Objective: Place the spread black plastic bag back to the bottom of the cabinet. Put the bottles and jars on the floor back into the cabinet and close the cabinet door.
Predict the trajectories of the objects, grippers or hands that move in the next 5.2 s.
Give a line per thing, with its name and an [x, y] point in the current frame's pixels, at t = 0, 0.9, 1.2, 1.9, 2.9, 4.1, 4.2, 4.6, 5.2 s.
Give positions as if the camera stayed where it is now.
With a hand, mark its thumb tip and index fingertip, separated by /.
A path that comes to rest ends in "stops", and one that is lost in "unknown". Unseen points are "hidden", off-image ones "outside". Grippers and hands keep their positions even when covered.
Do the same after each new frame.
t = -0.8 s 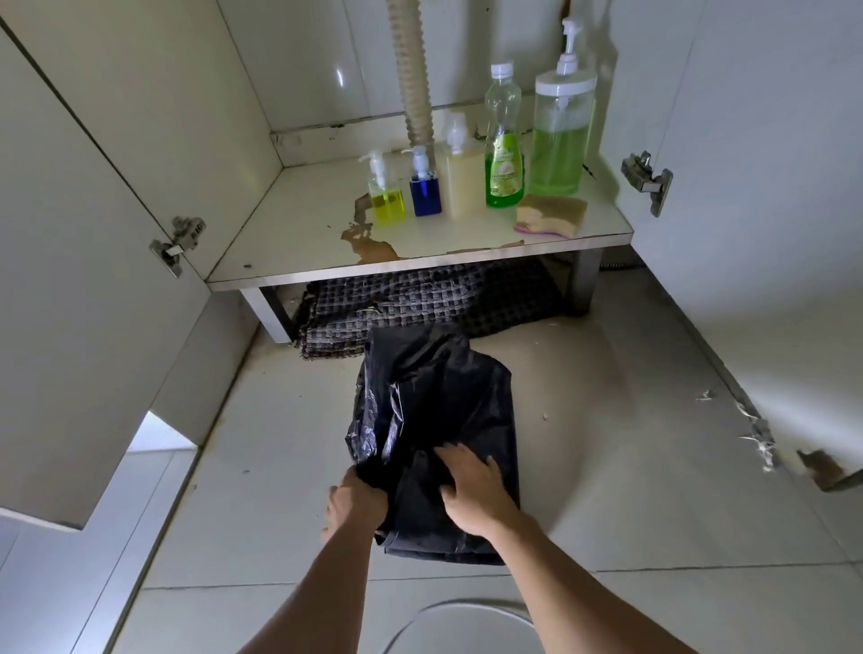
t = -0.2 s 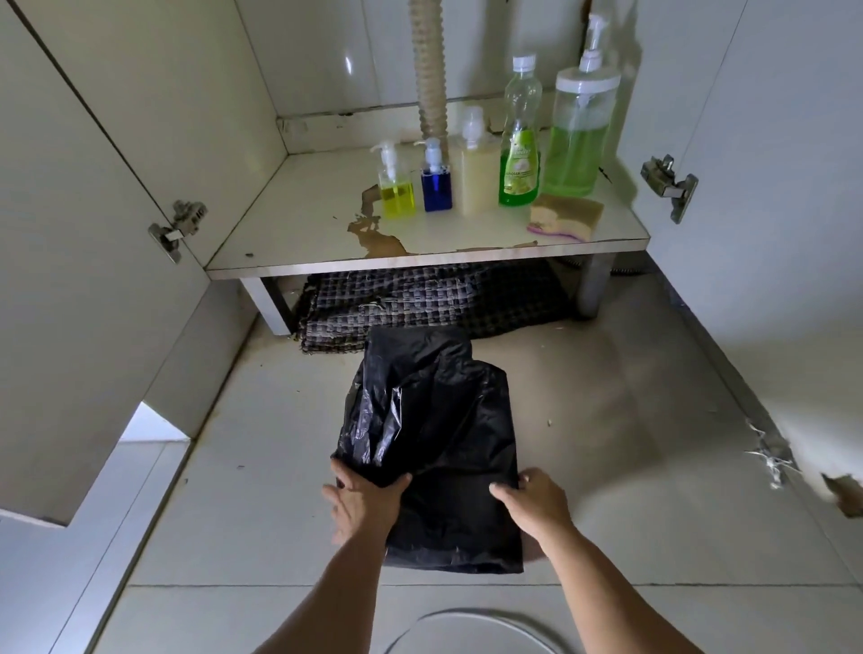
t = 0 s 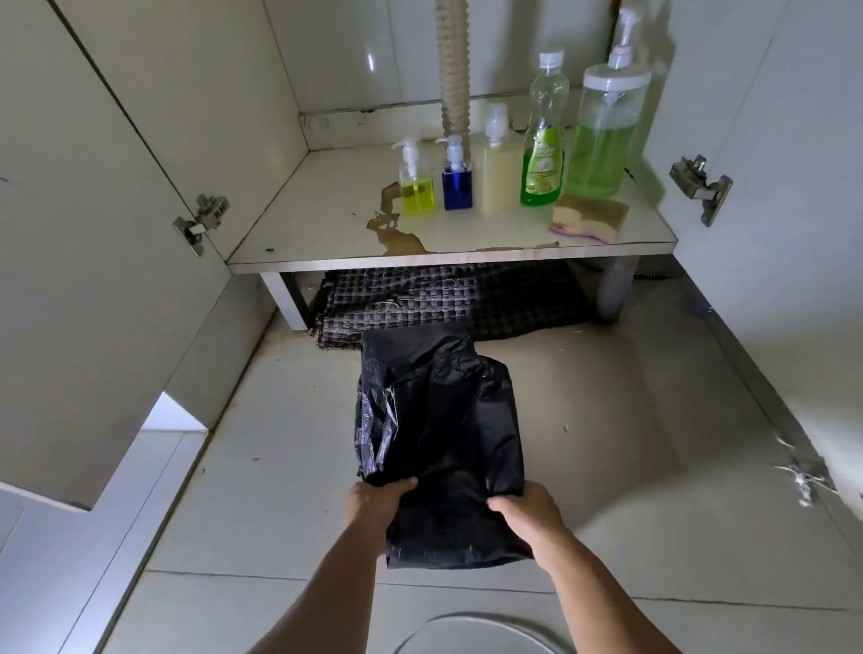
black plastic bag: [440, 442] [245, 133] [285, 181] [275, 162] outside outside hidden hidden hidden
light wood cabinet door: [92, 283] [92, 283] [92, 283] [92, 283] outside [8, 67] [69, 57] [169, 42] [208, 17]
left hand: [426, 482]/[390, 497] [262, 200]/[249, 205] [274, 198]/[212, 198] [287, 228]/[259, 202] unknown
right hand: [488, 503]/[495, 499] [343, 184]/[362, 179] [358, 261]/[352, 221] [337, 254]/[325, 235] unknown

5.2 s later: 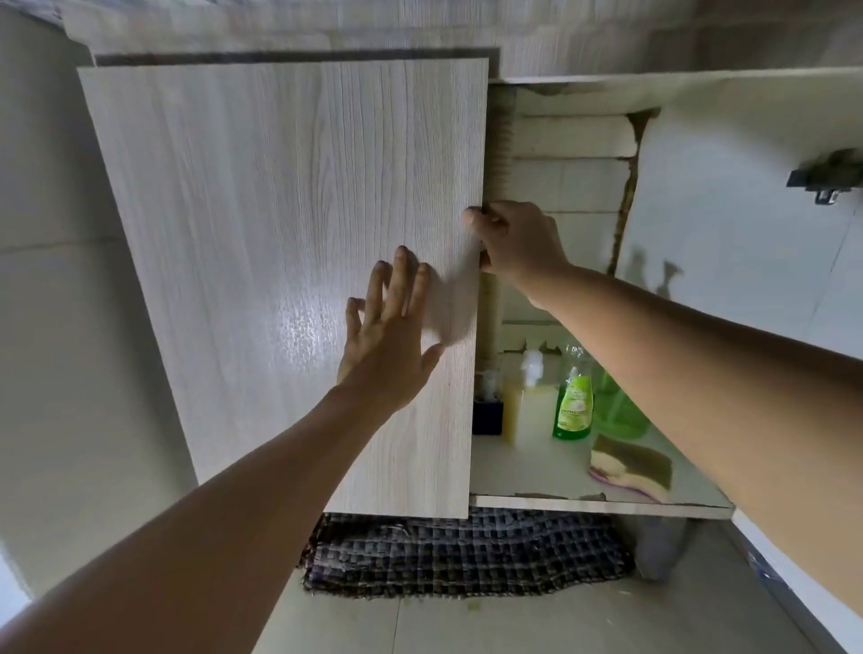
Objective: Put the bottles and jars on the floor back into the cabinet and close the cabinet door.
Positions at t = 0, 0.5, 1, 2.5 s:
light wood cabinet door: [303, 290] [308, 316] stops
light wood cabinet door: [847, 303] [847, 303] [847, 303] [658, 339]
left hand: [440, 344]/[420, 262] [447, 340]/[417, 255] outside [574, 325]/[509, 197]
right hand: [467, 209]/[470, 238] [509, 287]/[533, 253] unknown

